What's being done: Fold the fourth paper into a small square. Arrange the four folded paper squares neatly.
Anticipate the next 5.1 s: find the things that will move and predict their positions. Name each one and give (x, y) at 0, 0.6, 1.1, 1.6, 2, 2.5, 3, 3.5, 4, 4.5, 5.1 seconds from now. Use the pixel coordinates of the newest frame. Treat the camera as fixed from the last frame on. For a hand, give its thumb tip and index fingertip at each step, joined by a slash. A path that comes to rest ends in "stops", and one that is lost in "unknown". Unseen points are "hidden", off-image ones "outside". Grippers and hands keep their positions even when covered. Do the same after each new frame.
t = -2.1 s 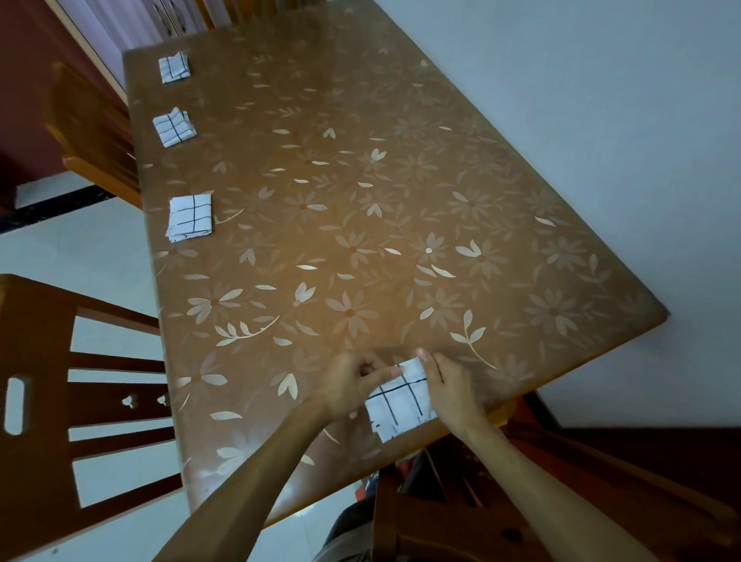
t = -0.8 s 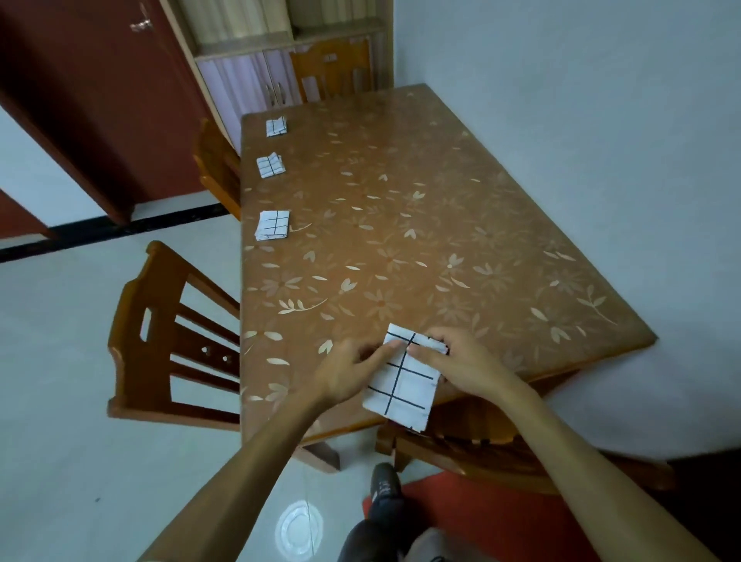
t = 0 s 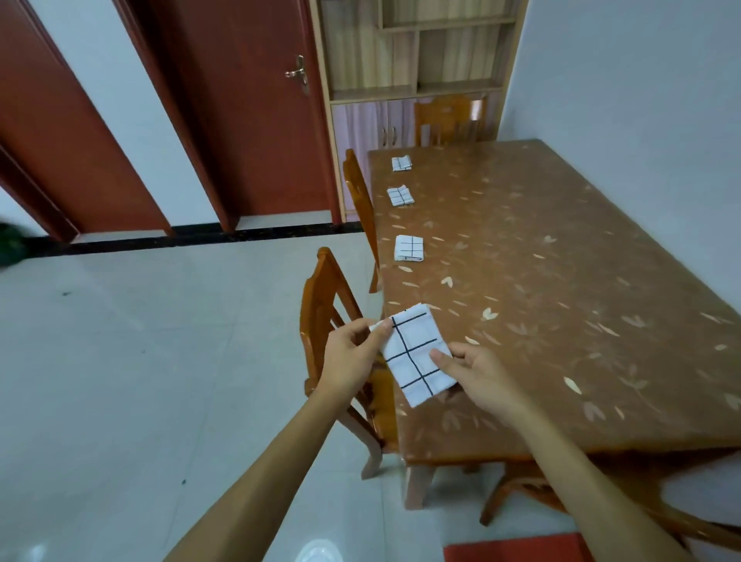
folded white grid-pattern paper: (415, 353) (306, 278) (313, 208) (335, 171) (377, 186) (403, 214) (408, 220) stops
left hand: (389, 319)/(395, 329) (289, 244)/(295, 257) (301, 185)/(306, 196) (324, 154)/(327, 159) (371, 168)/(374, 174) (399, 200)/(403, 201) (404, 200)/(410, 202) (400, 199)/(409, 198) (404, 188)/(408, 185) (402, 189)/(403, 189) (402, 193)/(411, 192)
right hand: (431, 352)/(424, 363) (321, 256)/(323, 273) (327, 206)/(321, 211) (338, 169)/(336, 183) (379, 190)/(374, 190) (403, 215)/(401, 213) (410, 222)/(418, 228) (407, 199)/(413, 203) (400, 194)/(401, 199) stops

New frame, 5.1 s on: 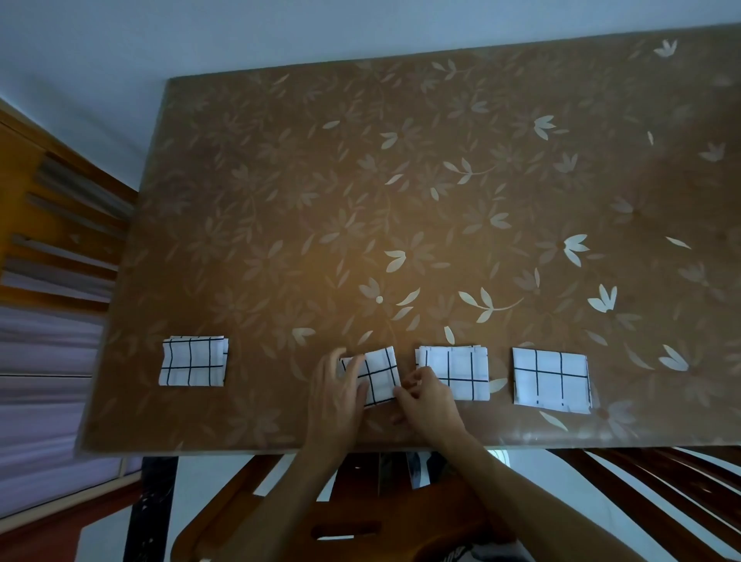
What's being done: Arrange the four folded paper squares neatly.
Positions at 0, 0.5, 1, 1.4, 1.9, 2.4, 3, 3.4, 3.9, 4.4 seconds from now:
left hand: (366, 380)/(360, 356) (350, 385)/(334, 359) (357, 386)/(343, 356) (379, 418)/(366, 368) (348, 387)/(321, 374) (354, 397)/(333, 380) (358, 400)/(345, 398) (357, 398)/(347, 397) (375, 441)/(364, 387) (379, 424)/(368, 380)
right hand: (397, 386)/(405, 379) (404, 385)/(412, 384) (378, 418)/(367, 370) (375, 420)/(381, 365) (373, 390)/(368, 346) (383, 410)/(370, 368) (374, 381)/(369, 359) (363, 360)/(369, 355) (365, 408)/(364, 358) (393, 420)/(388, 366)

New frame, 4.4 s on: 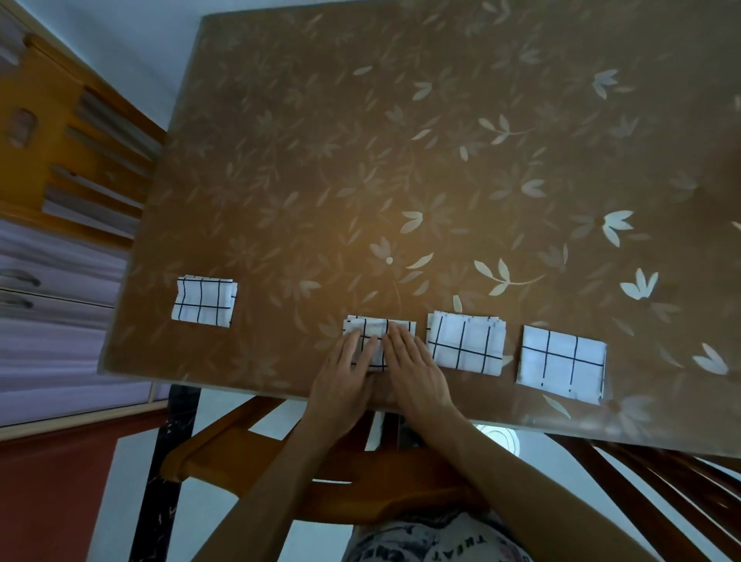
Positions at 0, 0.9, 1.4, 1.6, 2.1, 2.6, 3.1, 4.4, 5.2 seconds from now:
folded white grid-pattern paper: (205, 301) (199, 301) (232, 314) (273, 321) (299, 327) stops
left hand: (373, 383)/(367, 339) (193, 315)/(197, 310) (208, 325)/(214, 314) (244, 336)/(252, 325) (276, 338)/(279, 310) (290, 330)/(302, 314) (386, 363)/(401, 317) (364, 361)/(377, 339) (448, 372)/(466, 350)
right hand: (388, 381)/(389, 327) (249, 332)/(253, 329) (237, 336)/(250, 321) (287, 346)/(298, 331) (301, 348)/(307, 323) (313, 339)/(309, 306) (451, 364)/(447, 310) (417, 397)/(401, 354) (539, 378)/(554, 337)

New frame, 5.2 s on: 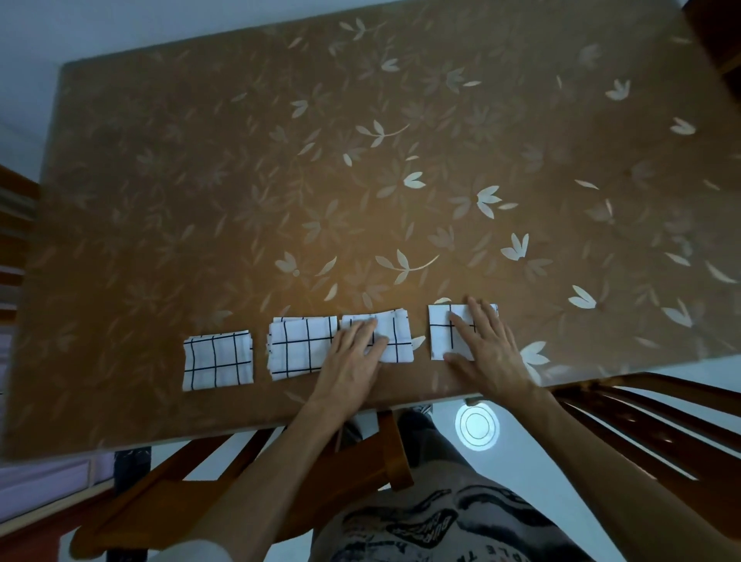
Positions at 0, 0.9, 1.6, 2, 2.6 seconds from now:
folded white grid-pattern paper: (462, 331) (469, 344) (462, 326) (453, 330) (454, 329)
left hand: (369, 366)/(381, 340) (407, 356)/(421, 332) (455, 370)/(435, 348) (427, 368)/(431, 340) (387, 364)/(377, 328)
right hand: (447, 350)/(454, 310) (480, 322)/(477, 312) (492, 324)/(504, 316) (485, 336)/(501, 329) (422, 358)/(418, 334)

